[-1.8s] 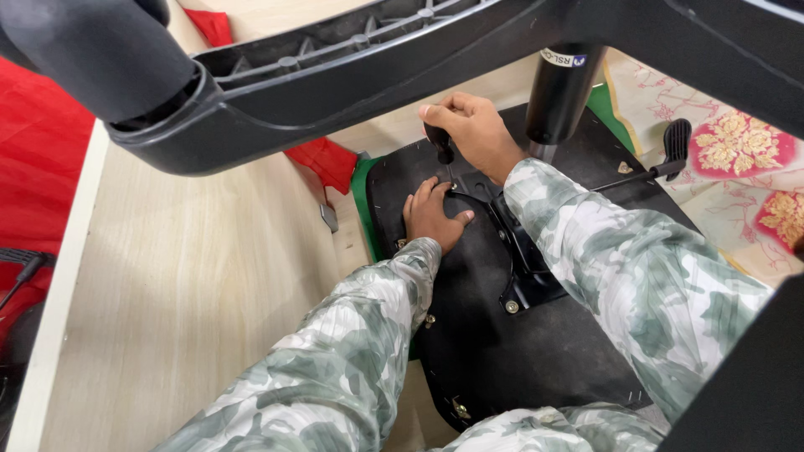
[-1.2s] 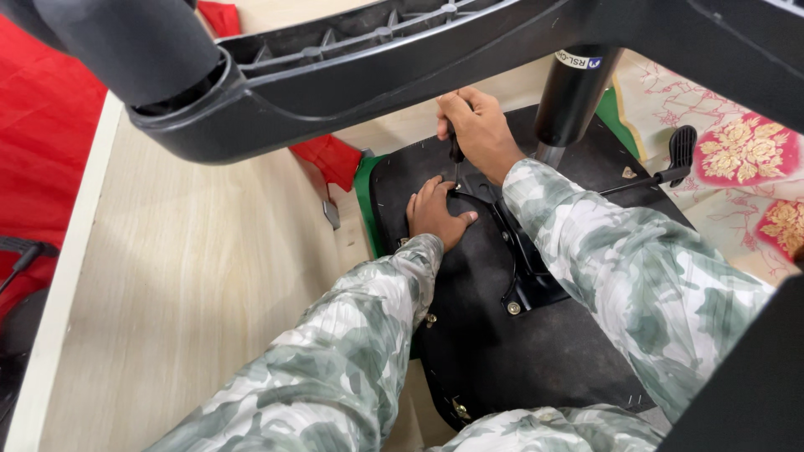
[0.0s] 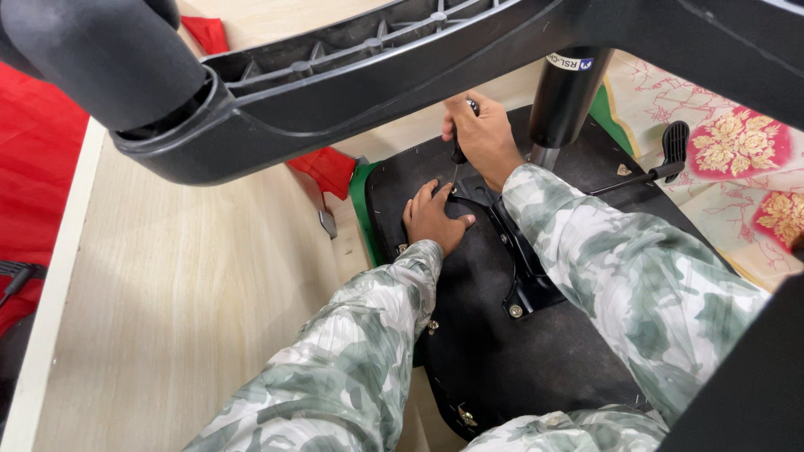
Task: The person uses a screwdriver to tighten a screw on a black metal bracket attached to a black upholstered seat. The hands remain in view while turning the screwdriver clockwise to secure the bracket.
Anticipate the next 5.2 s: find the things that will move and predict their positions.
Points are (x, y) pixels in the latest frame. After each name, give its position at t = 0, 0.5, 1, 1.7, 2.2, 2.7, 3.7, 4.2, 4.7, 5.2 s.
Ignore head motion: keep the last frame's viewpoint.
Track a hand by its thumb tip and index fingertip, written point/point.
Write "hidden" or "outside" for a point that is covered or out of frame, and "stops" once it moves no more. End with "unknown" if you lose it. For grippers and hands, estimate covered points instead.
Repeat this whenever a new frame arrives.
black-handled screwdriver: (461, 147) (444, 150) (445, 150) (447, 149) (453, 148) (441, 147) (457, 143) (448, 146) stops
right hand: (450, 97)/(446, 122) (431, 111)/(437, 121) (429, 110)/(423, 124) (438, 103)/(430, 118) (438, 103)/(429, 119) (433, 104)/(427, 127) (469, 85)/(449, 106) (436, 99)/(435, 105) (438, 96)/(434, 106) (459, 91)/(435, 106)

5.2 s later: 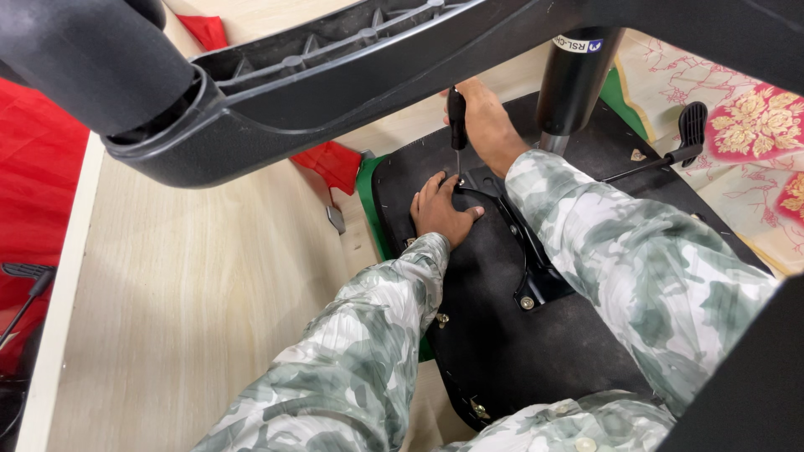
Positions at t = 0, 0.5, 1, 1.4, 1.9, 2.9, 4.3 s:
right hand: (464, 80)/(441, 97) (430, 101)/(442, 106) (453, 78)/(443, 108) (445, 87)/(440, 100) (445, 91)/(433, 110) (434, 105)/(441, 116) (463, 76)/(445, 98)

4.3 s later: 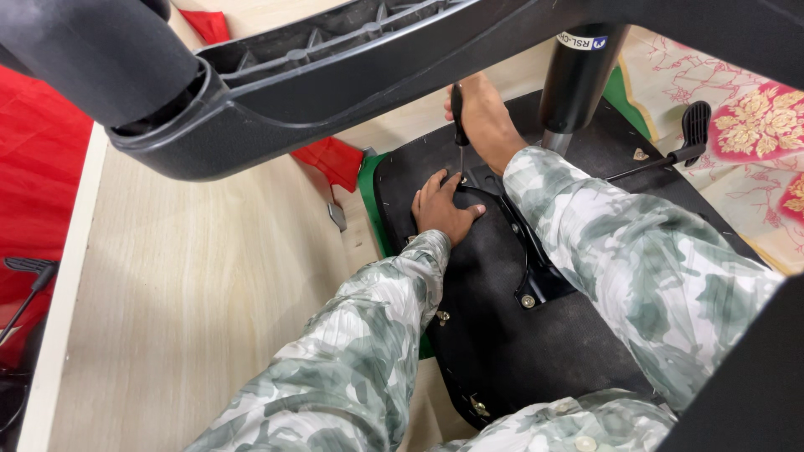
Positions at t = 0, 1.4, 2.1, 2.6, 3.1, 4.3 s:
right hand: (466, 74)/(448, 96) (459, 82)/(442, 96) (435, 89)/(434, 96) (444, 81)/(432, 103) (443, 93)/(445, 103) (433, 95)/(439, 99)

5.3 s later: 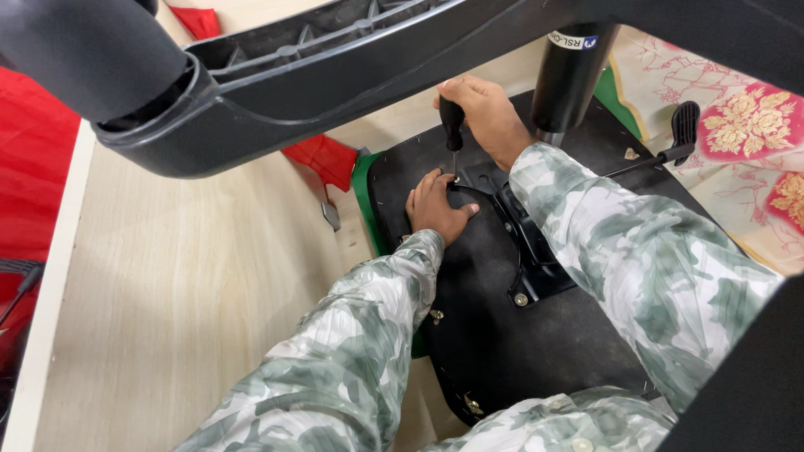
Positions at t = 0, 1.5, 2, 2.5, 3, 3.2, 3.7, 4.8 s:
right hand: (445, 84)/(438, 102) (438, 87)/(434, 102) (452, 83)/(441, 98) (436, 92)/(433, 106) (444, 84)/(441, 106) (430, 87)/(435, 94) (446, 77)/(440, 99) (450, 70)/(443, 92)

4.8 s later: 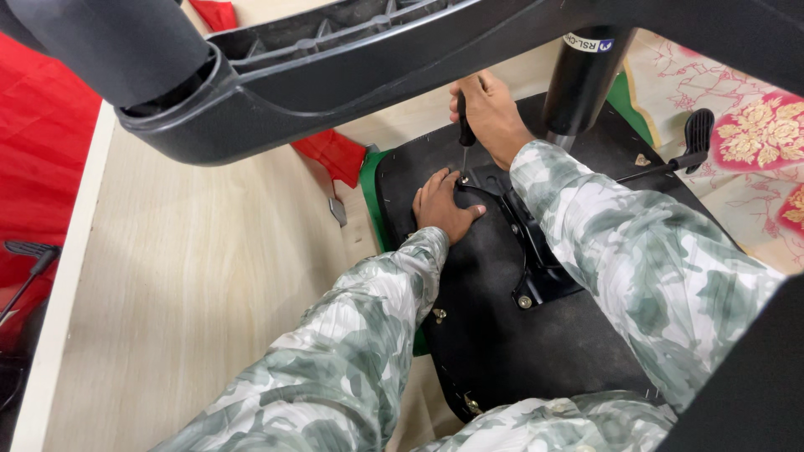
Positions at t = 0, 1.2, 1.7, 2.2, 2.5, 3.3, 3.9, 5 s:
right hand: (461, 70)/(453, 92) (476, 71)/(453, 89) (433, 96)/(444, 99) (459, 76)/(449, 93) (451, 81)/(442, 99) (458, 76)/(454, 100) (456, 79)/(452, 103) (450, 83)/(444, 101)

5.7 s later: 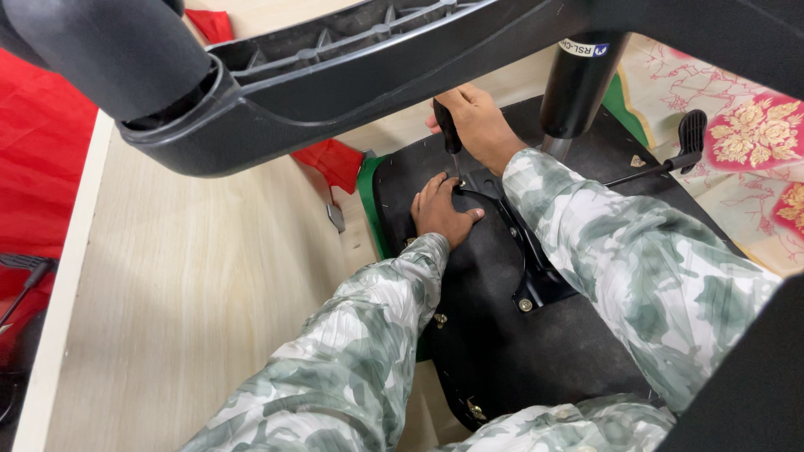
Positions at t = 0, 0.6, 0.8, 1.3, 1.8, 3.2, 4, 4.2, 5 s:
right hand: (441, 90)/(434, 107) (437, 90)/(438, 104) (444, 89)/(447, 95) (458, 78)/(452, 97) (471, 78)/(453, 97) (464, 79)/(450, 94) (450, 83)/(447, 98) (444, 91)/(445, 97) (466, 79)/(446, 95)

